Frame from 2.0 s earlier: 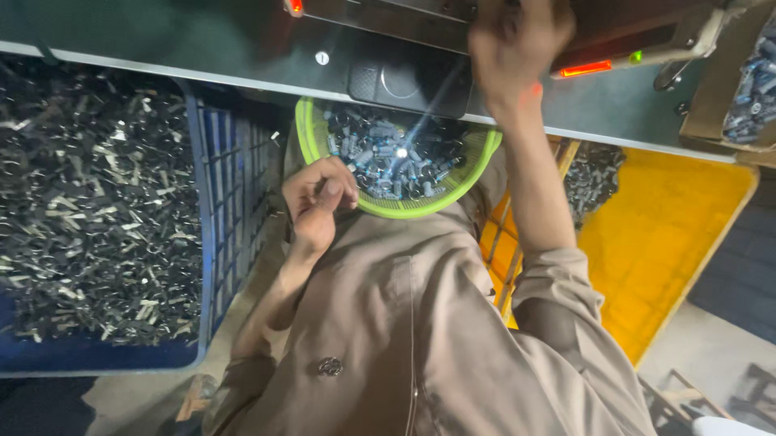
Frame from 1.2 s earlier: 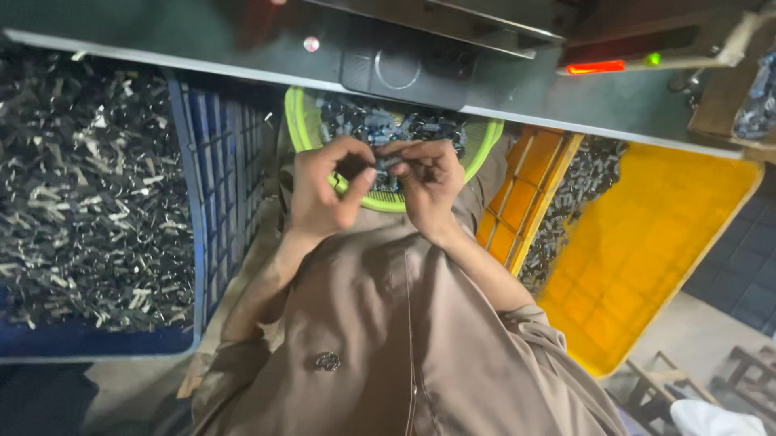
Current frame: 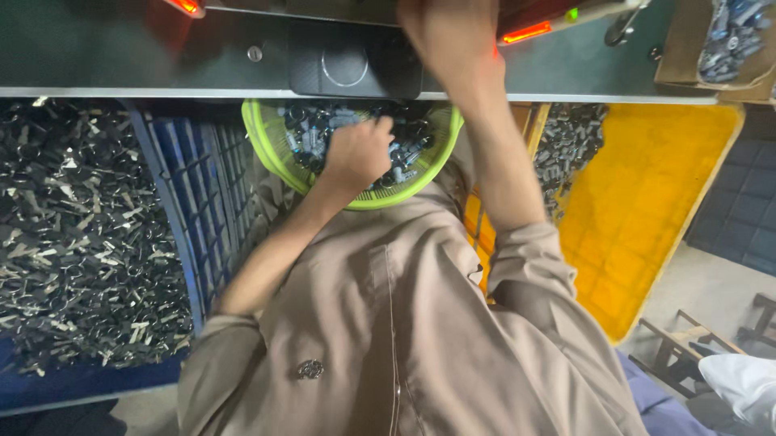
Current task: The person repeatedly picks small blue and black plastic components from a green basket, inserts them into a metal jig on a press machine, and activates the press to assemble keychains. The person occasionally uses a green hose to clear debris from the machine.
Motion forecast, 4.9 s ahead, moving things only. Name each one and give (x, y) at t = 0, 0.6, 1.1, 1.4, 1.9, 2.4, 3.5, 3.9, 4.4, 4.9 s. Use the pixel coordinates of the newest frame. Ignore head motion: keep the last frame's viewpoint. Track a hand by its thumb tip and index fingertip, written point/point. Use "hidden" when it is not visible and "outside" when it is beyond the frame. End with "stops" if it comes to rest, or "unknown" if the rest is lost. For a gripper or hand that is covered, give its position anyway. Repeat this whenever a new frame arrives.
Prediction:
small blue plastic component: hidden (397, 160) (383, 144) (374, 141) hidden hidden hidden hidden hidden hidden
small blue plastic component: hidden hidden hidden hidden hidden hidden (385, 164) (389, 154) (397, 12) hidden
left hand: (402, 125)/(399, 122) (374, 176)/(403, 163) (357, 166)/(359, 150) (304, 221)/(305, 199) (363, 178)/(358, 161) (426, 149)/(424, 130) (380, 173)/(369, 160) (372, 184)/(369, 174) (322, 171)/(316, 162) (296, 187)/(306, 179)

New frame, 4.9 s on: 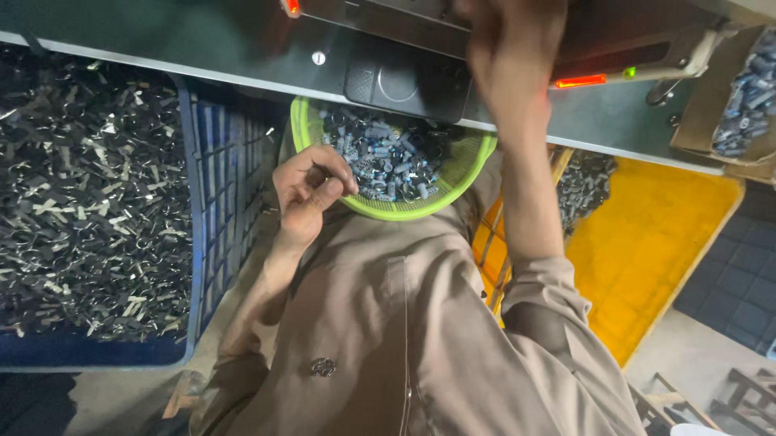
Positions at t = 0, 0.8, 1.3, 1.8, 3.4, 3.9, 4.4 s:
left hand: (336, 184)/(343, 179) (367, 175)/(363, 169) (370, 180)/(368, 169) (427, 161)/(430, 141) (353, 171)/(355, 172) (348, 155)/(354, 155) (375, 169)/(378, 157)
right hand: (481, 49)/(468, 32) (392, 161)/(410, 150) unknown

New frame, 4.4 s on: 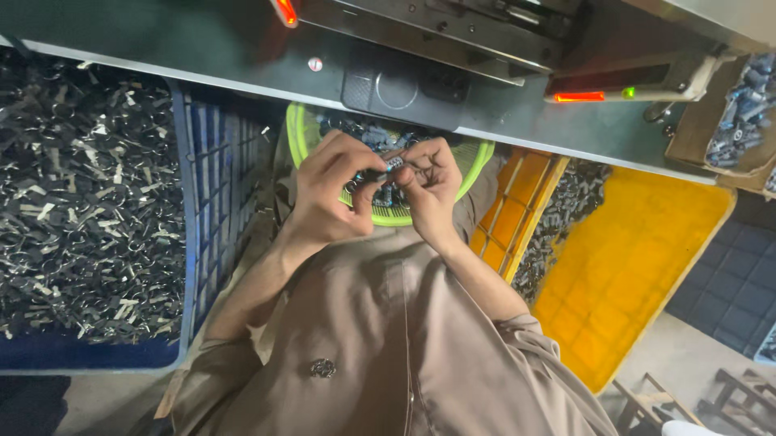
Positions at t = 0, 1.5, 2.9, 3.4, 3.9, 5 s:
left hand: (371, 178)/(375, 167) (426, 142)/(417, 133) (347, 177)/(348, 167) (335, 191)/(346, 199) (362, 189)/(367, 196) (350, 205)/(352, 198)

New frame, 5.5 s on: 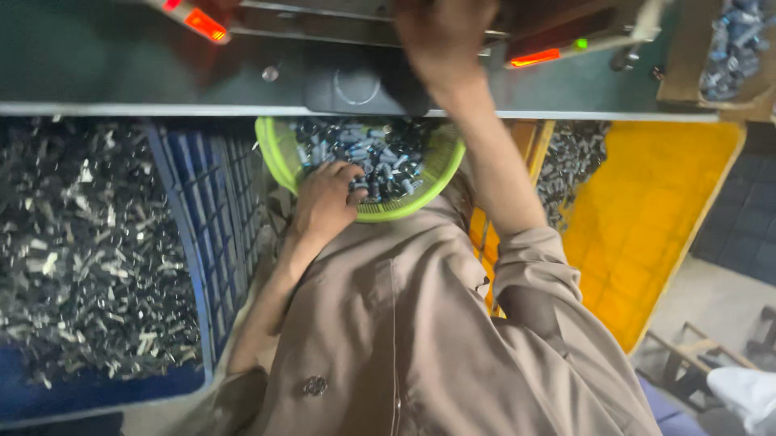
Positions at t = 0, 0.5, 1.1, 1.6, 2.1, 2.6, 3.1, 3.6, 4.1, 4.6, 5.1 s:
small blue plastic component: hidden hidden (395, 170) (399, 162) (399, 153) (389, 185) (393, 188) (424, 50) hidden hidden hidden
bunch of black metal clips: hidden hidden hidden hidden (311, 184) (287, 183) (264, 182) (243, 182) (282, 183) (316, 197) (313, 179)
left hand: (366, 188)/(361, 170) (422, 160)/(413, 145) (372, 193)/(392, 177) (384, 171)/(380, 163) (349, 189)/(329, 183) (389, 197)/(387, 167) (390, 205)/(390, 184) (181, 159)/(245, 176) (240, 171)/(280, 195) (300, 175)/(303, 183) (337, 179)/(327, 162)

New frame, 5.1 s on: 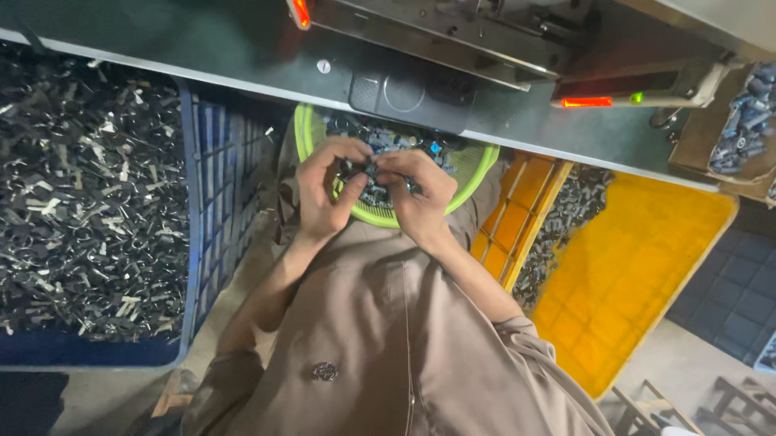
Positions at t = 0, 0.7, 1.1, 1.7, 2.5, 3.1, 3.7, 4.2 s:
small blue plastic component: (373, 163) (470, 93) hidden hidden hidden hidden hidden hidden
left hand: (367, 177)/(362, 159) (187, 158)/(166, 130) outside (344, 169)/(346, 178) (344, 101)/(350, 102) outside outside outside
right hand: (395, 176)/(387, 165) (463, 90)/(496, 92) outside (397, 194)/(394, 179) (409, 168)/(403, 152) (394, 171)/(393, 157) (402, 184)/(395, 172) (396, 196)/(393, 178)

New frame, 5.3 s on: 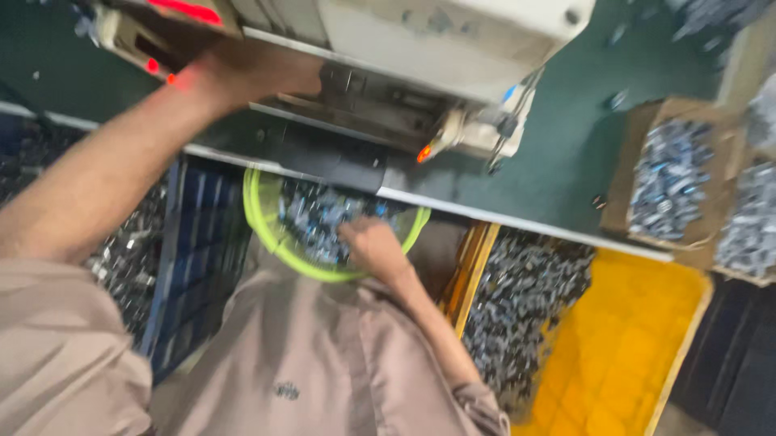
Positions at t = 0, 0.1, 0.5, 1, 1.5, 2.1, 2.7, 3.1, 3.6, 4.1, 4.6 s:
left hand: (340, 89)/(330, 73) (341, 79)/(334, 52) (342, 170)/(345, 163) (355, 222)/(357, 217) (310, 63)/(315, 53) (331, 61)/(346, 46) (369, 98)/(375, 76) (373, 98)/(380, 75) (350, 87)/(361, 74) (335, 123)/(347, 118) (336, 231)/(346, 221)
right hand: (333, 232)/(329, 225) (328, 229)/(329, 222) (326, 210)/(331, 186) (351, 202)/(351, 201) (357, 198)/(362, 206) (348, 202)/(357, 206) (339, 215)/(352, 219) (329, 219)/(342, 219) (326, 217)/(340, 220) (331, 213)/(337, 202) (372, 214)/(371, 214)

